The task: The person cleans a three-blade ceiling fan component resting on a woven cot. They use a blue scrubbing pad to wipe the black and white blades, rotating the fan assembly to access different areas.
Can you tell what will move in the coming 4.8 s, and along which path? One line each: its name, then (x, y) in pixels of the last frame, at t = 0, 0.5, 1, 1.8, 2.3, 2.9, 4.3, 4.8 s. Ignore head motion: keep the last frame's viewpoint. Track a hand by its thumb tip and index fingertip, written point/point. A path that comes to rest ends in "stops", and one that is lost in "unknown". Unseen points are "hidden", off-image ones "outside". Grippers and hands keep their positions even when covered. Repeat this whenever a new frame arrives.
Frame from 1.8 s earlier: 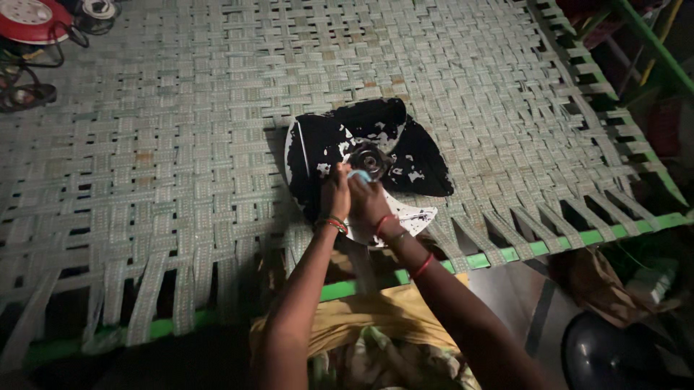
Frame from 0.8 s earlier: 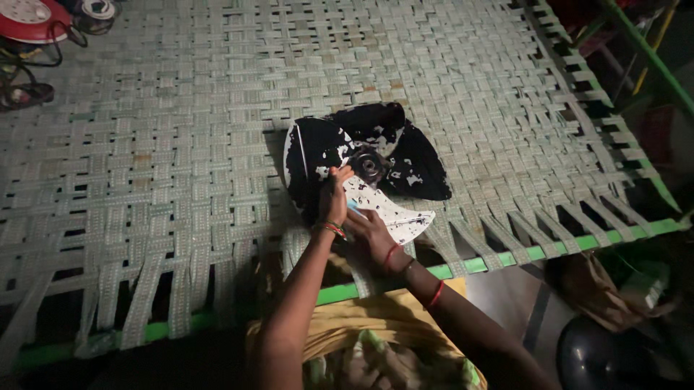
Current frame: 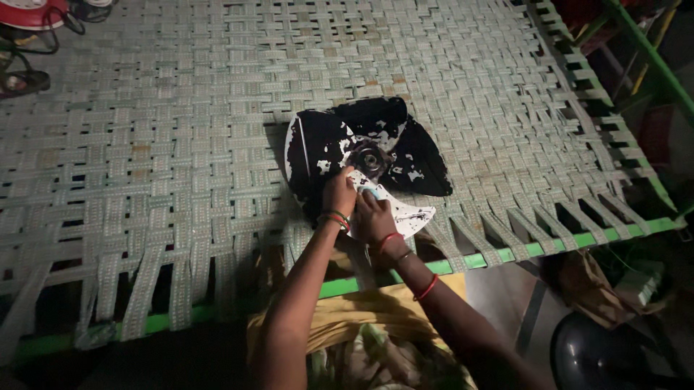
blue scrubbing pad: (369, 196) (398, 209) (425, 211) (361, 203) (389, 206) (353, 199) (410, 218) (426, 211)
left hand: (350, 178)/(352, 167) (351, 179)/(354, 168) (352, 177)/(354, 167) (348, 171)/(350, 165) (349, 170)/(351, 168) (333, 164)/(352, 167) (351, 179)/(353, 169) (351, 178)/(354, 168)
right hand: (360, 215)/(360, 202) (378, 233)/(383, 221) (410, 225)/(415, 218) (350, 219)/(351, 216) (376, 218)/(381, 214) (352, 229)/(342, 206) (394, 230)/(396, 229) (406, 224)/(411, 224)

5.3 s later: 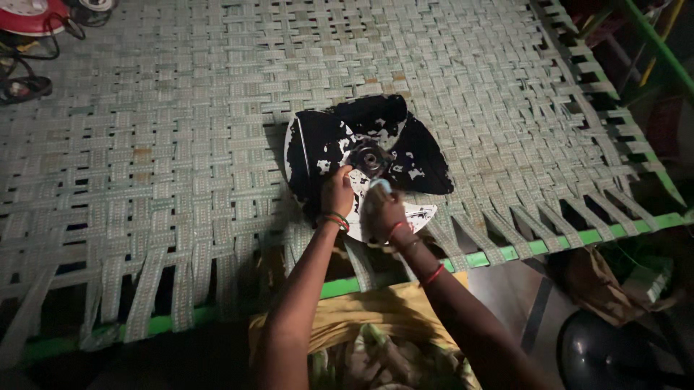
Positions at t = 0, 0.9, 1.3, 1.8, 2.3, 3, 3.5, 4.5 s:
blue scrubbing pad: (380, 187) (356, 170) (364, 176) (374, 183) (384, 189) (423, 201) (377, 193) hidden
left hand: (348, 174)/(350, 165) (334, 163)/(347, 164) (329, 164)/(347, 163) (325, 165)/(346, 162) (348, 173)/(349, 166) (349, 179)/(352, 168) (348, 179)/(351, 169) (332, 168)/(349, 166)
right hand: (369, 214)/(368, 194) (353, 196)/(348, 175) (352, 227)/(343, 205) (351, 240)/(343, 213) (380, 219)/(380, 192) (412, 222)/(410, 204) (371, 221)/(372, 204) (349, 226)/(343, 200)

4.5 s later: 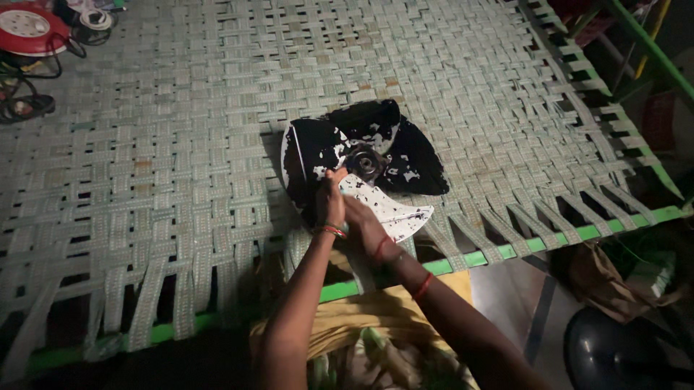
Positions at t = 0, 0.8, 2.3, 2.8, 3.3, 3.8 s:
blue scrubbing pad: hidden (383, 207) (409, 203) (351, 184) (355, 182) (353, 189)
left hand: (326, 173)/(344, 170) (344, 184)/(347, 174) (342, 182)/(346, 173) (330, 172)/(346, 171) (344, 181)/(347, 172) (342, 182)/(345, 171)
right hand: (345, 230)/(338, 204) (378, 229)/(380, 211) (397, 219)/(400, 209) (345, 202)/(337, 186) (360, 203)/(353, 187) (355, 214)/(349, 197)

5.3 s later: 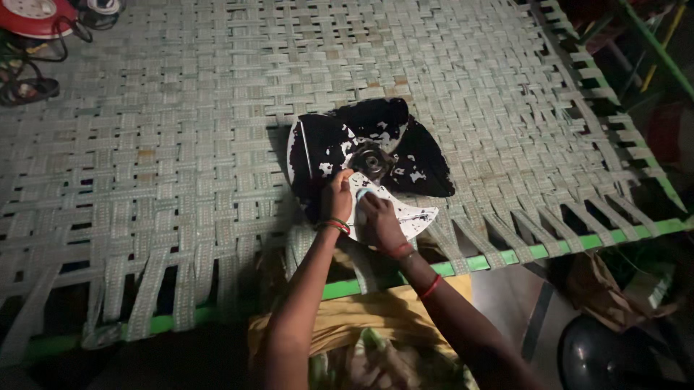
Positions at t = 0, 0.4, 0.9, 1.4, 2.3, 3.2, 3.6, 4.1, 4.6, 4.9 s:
black and white fan blade assembly: (371, 164) (372, 165) (372, 161) (372, 160) (372, 162) (372, 161) (372, 163) (374, 163) (357, 165) (354, 165)
blue scrubbing pad: (365, 196) (360, 180) (354, 186) (414, 197) (383, 213) (367, 189) (359, 176) (426, 204) (381, 178) (388, 190)
left hand: (346, 176)/(351, 171) (336, 169)/(353, 172) (330, 168)/(350, 164) (353, 180)/(353, 170) (353, 179)/(353, 170) (339, 170)/(351, 171) (343, 170)/(354, 172) (355, 184)/(351, 173) (318, 171)/(318, 159) (322, 174)/(314, 160)
right hand: (367, 223)/(359, 198) (361, 211)/(355, 189) (362, 217)/(353, 195) (402, 224)/(402, 211) (377, 232)/(376, 219) (349, 228)/(343, 202) (352, 206)/(350, 181) (409, 224)/(414, 218) (383, 196)/(380, 182) (389, 207)/(381, 193)

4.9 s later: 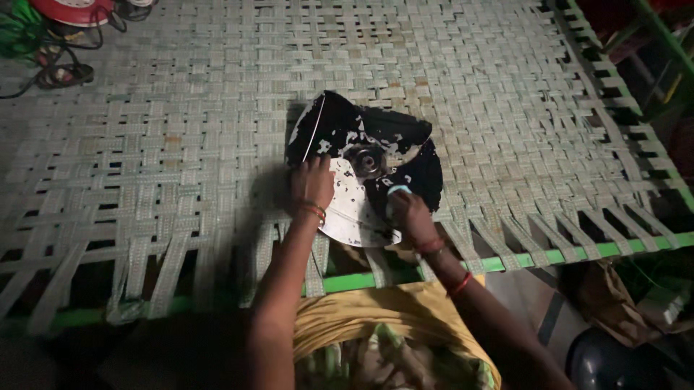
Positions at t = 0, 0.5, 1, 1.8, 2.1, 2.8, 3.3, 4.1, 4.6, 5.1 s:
blue scrubbing pad: (398, 193) (383, 184) (393, 189) (398, 180) (407, 177) (378, 190) (380, 186) (417, 179) (396, 177) (414, 185)
left hand: (334, 173)/(327, 159) (332, 175)/(323, 164) (328, 171)/(323, 163) (358, 185)/(348, 163) (358, 186)/(348, 163) (358, 184)/(349, 160) (358, 185)/(350, 161) (359, 187)/(353, 162) stops
right hand: (398, 210)/(391, 195) (382, 210)/(379, 186) (386, 210)/(388, 190) (385, 199)/(390, 182) (391, 195)/(397, 178) (373, 218)/(373, 194) (376, 210)/(375, 185) (398, 199)/(407, 179) (381, 199)/(392, 175) (389, 203)/(411, 183)

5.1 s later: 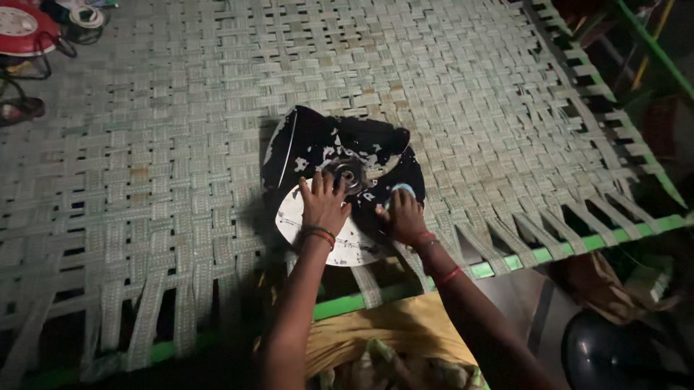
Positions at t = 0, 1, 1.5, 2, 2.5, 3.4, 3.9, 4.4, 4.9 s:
blue scrubbing pad: (402, 192) (405, 203) (397, 188) (386, 185) (374, 188) (407, 189) (380, 183) (378, 192) (377, 193)
left hand: (349, 205)/(341, 176) (350, 203)/(340, 174) (348, 206)/(343, 179) (349, 206)/(345, 179) (346, 208)/(344, 178) (350, 208)/(346, 180) (347, 209)/(346, 180) (349, 205)/(348, 190) (361, 200)/(354, 188)
right hand: (378, 213)/(398, 189) (389, 225)/(401, 201) (382, 208)/(389, 187) (372, 204)/(379, 183) (363, 212)/(368, 187) (387, 205)/(401, 184) (367, 204)/(376, 180) (367, 212)/(372, 190) (378, 217)/(374, 196)

